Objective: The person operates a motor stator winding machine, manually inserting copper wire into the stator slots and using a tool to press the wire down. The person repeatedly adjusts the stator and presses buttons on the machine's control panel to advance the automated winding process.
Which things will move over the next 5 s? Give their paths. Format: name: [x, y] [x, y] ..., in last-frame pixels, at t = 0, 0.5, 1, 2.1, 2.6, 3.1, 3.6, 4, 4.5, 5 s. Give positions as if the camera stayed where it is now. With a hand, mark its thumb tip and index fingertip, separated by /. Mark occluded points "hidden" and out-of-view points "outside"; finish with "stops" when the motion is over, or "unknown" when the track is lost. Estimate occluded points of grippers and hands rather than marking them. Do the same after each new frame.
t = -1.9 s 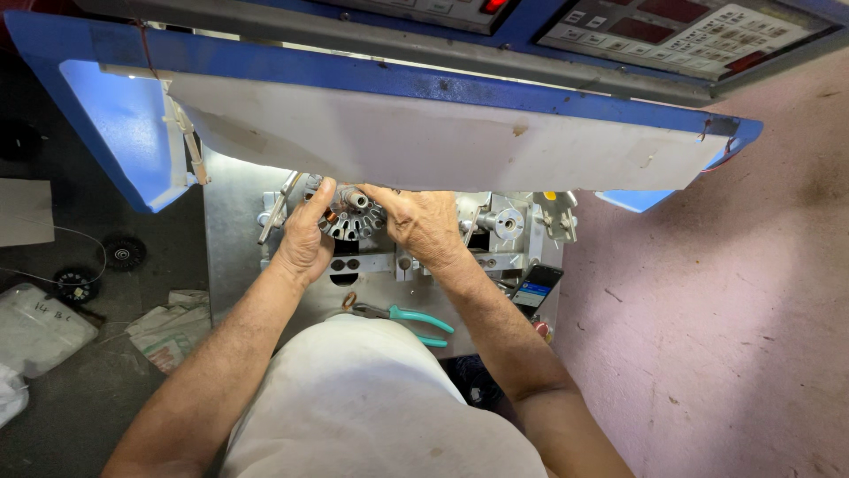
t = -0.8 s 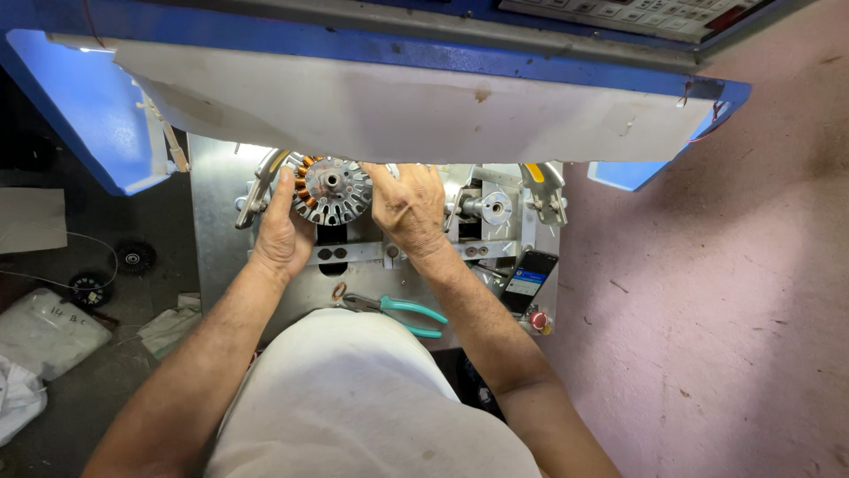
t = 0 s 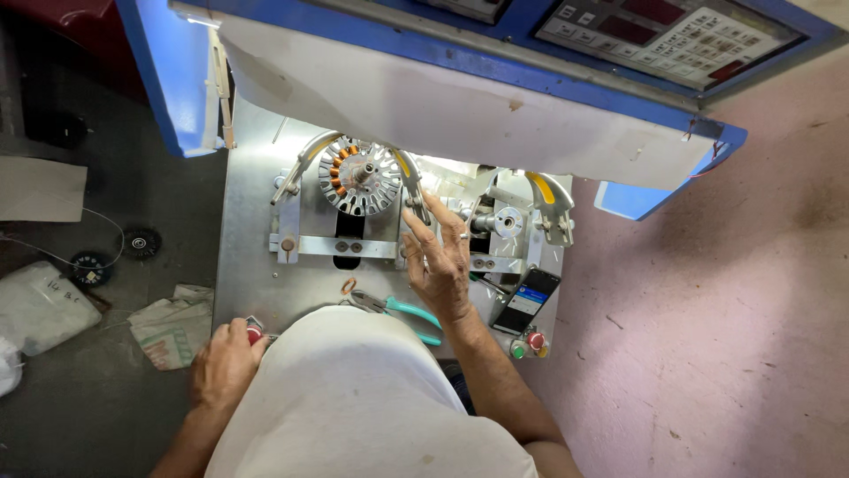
left hand: [270, 339]/[243, 334] [270, 350]/[251, 315] [261, 263]/[244, 236] [260, 240]/[236, 212] stops
right hand: [405, 236]/[405, 212] [407, 245]/[407, 221] [401, 235]/[403, 205] [405, 210]/[411, 179] [415, 202]/[415, 180] [414, 197]/[414, 179] stops

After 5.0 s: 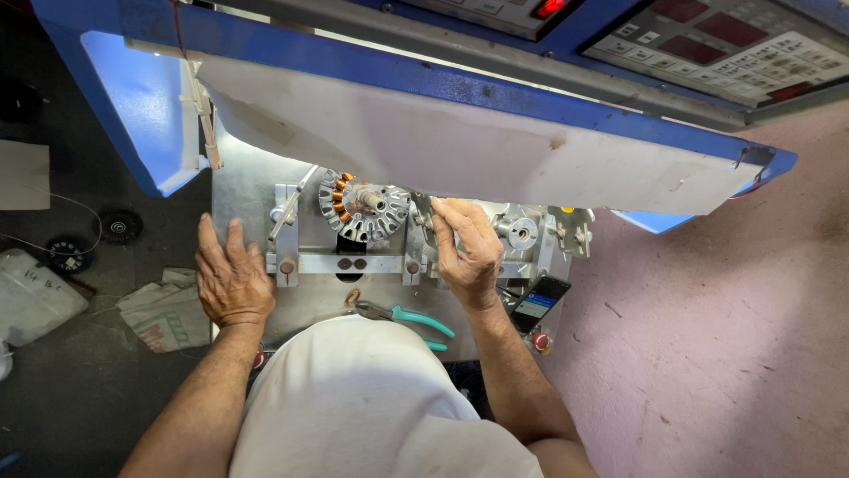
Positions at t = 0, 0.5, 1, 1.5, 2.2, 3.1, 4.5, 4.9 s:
left hand: [257, 249]/[233, 220] [256, 248]/[233, 219] [257, 248]/[233, 219] [256, 248]/[233, 219] [257, 246]/[234, 219] [291, 218]/[272, 212] stops

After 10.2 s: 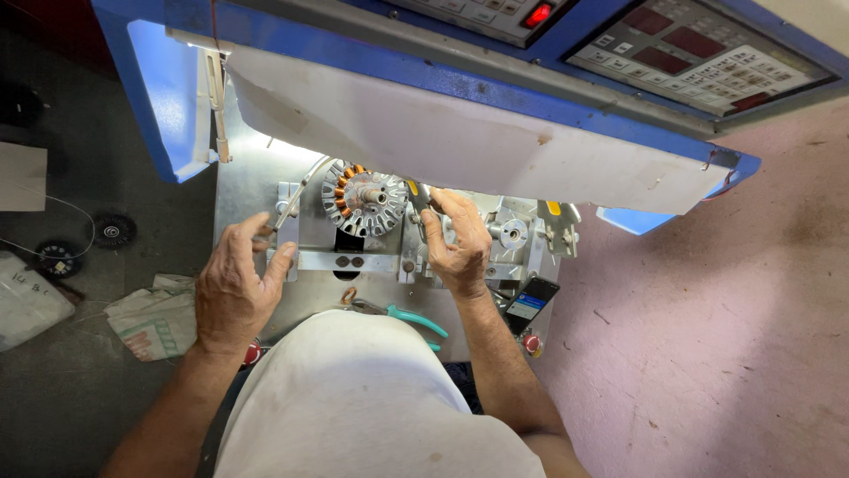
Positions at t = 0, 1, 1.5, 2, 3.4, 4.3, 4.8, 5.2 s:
motor stator with copper coils: [363, 199] [363, 199] [363, 199] [363, 199] [355, 205] [346, 208] [342, 212] [330, 205]
left hand: [293, 250]/[262, 218] [281, 308]/[257, 283] [279, 308]/[256, 283] [277, 307]/[256, 282] [286, 295]/[270, 267] [287, 336]/[271, 335] [331, 224]/[348, 204] [318, 186]/[336, 171]
right hand: [426, 212]/[434, 190] [426, 213]/[433, 191] [425, 213]/[432, 192] [425, 214]/[431, 192] [398, 207]/[375, 186] [396, 208]/[371, 184] [352, 163]/[354, 152] [383, 153]/[374, 144]

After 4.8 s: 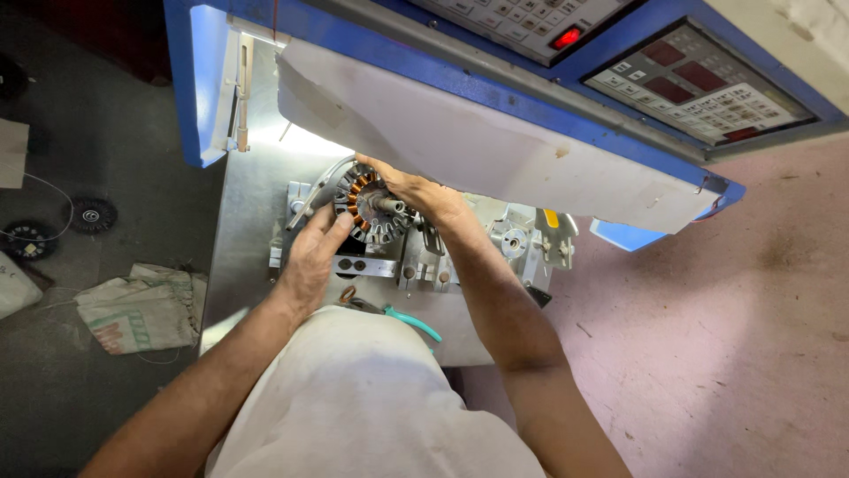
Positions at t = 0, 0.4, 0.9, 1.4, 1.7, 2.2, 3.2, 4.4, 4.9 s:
left hand: [345, 218]/[360, 200] [333, 180]/[350, 168] [336, 185]/[354, 171] [333, 187]/[351, 178] [333, 185]/[353, 177] [331, 185]/[350, 170] [337, 185]/[358, 177] [346, 180]/[362, 169] [350, 180]/[366, 170]
right hand: [366, 160]/[369, 150] [396, 153]/[388, 144] [372, 195]/[366, 171] [377, 179]/[375, 168] [380, 172]/[382, 160] [377, 183]/[377, 165] [392, 195]/[383, 179] [401, 203]/[384, 179] [392, 195]/[385, 177]

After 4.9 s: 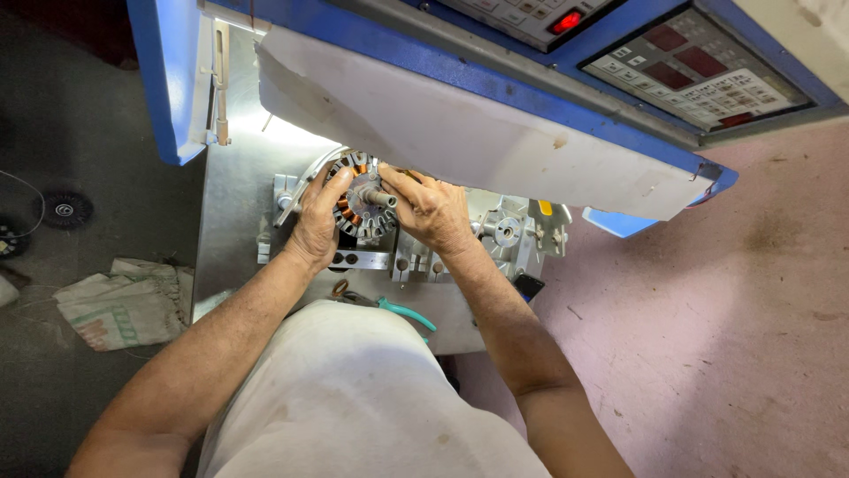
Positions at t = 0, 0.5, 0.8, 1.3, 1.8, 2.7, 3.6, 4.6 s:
right hand: [390, 185]/[382, 166] [399, 196]/[380, 175] [394, 187]/[383, 166] [391, 186]/[385, 161] [391, 183]/[385, 160] [436, 190]/[434, 182] [436, 75]/outside [426, 79]/outside

